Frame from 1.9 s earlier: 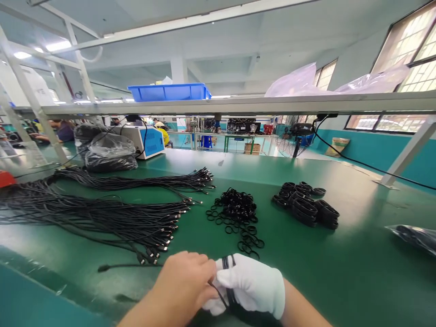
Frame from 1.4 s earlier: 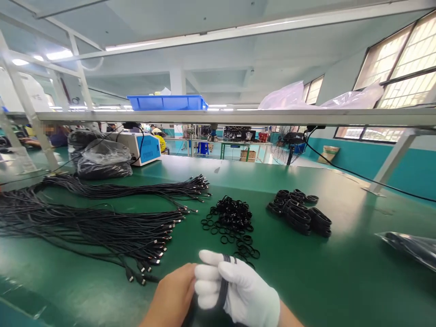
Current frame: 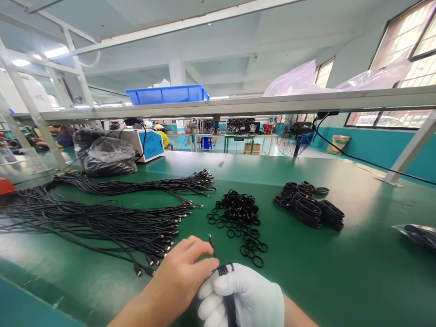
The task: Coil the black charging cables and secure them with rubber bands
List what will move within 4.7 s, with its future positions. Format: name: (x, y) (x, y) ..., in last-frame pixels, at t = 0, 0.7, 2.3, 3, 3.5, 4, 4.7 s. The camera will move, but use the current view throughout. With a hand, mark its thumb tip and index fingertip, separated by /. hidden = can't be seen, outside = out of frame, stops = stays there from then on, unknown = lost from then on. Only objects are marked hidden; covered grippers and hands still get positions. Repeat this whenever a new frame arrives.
black charging cable: (228, 292) (230, 293) hidden (232, 301) (229, 282) (226, 284) (224, 289)
left hand: (206, 262)/(216, 265) (228, 285)/(222, 277) unknown
right hand: (217, 286)/(202, 297) (235, 313)/(213, 325) unknown

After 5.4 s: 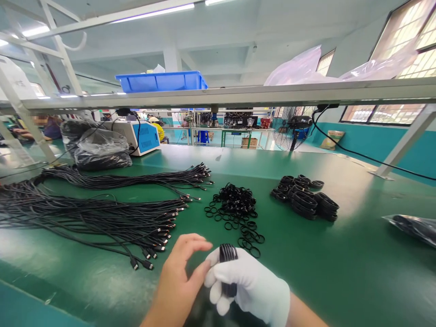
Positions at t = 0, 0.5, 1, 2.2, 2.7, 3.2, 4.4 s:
black charging cable: (228, 263) (231, 263) (229, 271) (246, 241) (237, 256) (234, 262) (251, 268)
black rubber band: hidden hidden hidden (230, 252) (225, 266) (229, 259) (237, 278)
left hand: (207, 265)/(215, 255) (216, 282)/(221, 275) (215, 260)/(226, 259) (232, 250)/(228, 261) (216, 267)/(217, 274) (221, 274)/(234, 246) (223, 286)/(235, 300)
right hand: (214, 276)/(210, 275) (218, 272)/(213, 267) (220, 300)/(217, 297) (236, 253)/(238, 242) (233, 265)/(233, 253) (222, 286)/(228, 237) (247, 311)/(234, 265)

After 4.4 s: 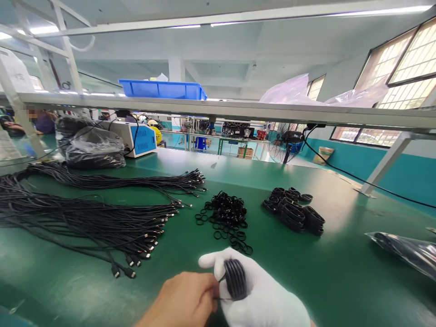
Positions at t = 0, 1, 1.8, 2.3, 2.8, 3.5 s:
black charging cable: (235, 279) (218, 286) (213, 273) (214, 284) (211, 271) (211, 272)
left hand: (206, 297)/(218, 314) (206, 268)/(229, 266) (207, 257)/(215, 246) (219, 259)/(214, 259) (216, 270)/(209, 276) (205, 263)/(205, 274)
right hand: (228, 325)/(219, 276) (218, 286)/(207, 305) (220, 247)/(197, 276) (203, 276)/(201, 267) (201, 297)/(202, 272) (206, 292)/(202, 269)

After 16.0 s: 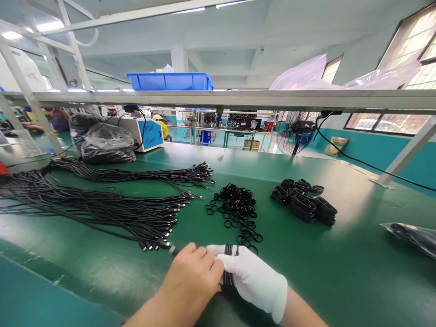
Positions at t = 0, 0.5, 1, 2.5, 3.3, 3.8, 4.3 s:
black charging cable: (229, 266) (225, 284) (230, 285) (245, 291) (230, 284) (229, 268) (223, 270)
left hand: (215, 279)/(212, 279) (210, 247)/(218, 250) (223, 271)/(219, 264) (229, 279)/(247, 279) (222, 264)/(240, 275) (218, 259)/(226, 248) (213, 265)/(220, 260)
right hand: (216, 256)/(210, 252) (214, 275)/(200, 289) (229, 289)/(208, 306) unknown

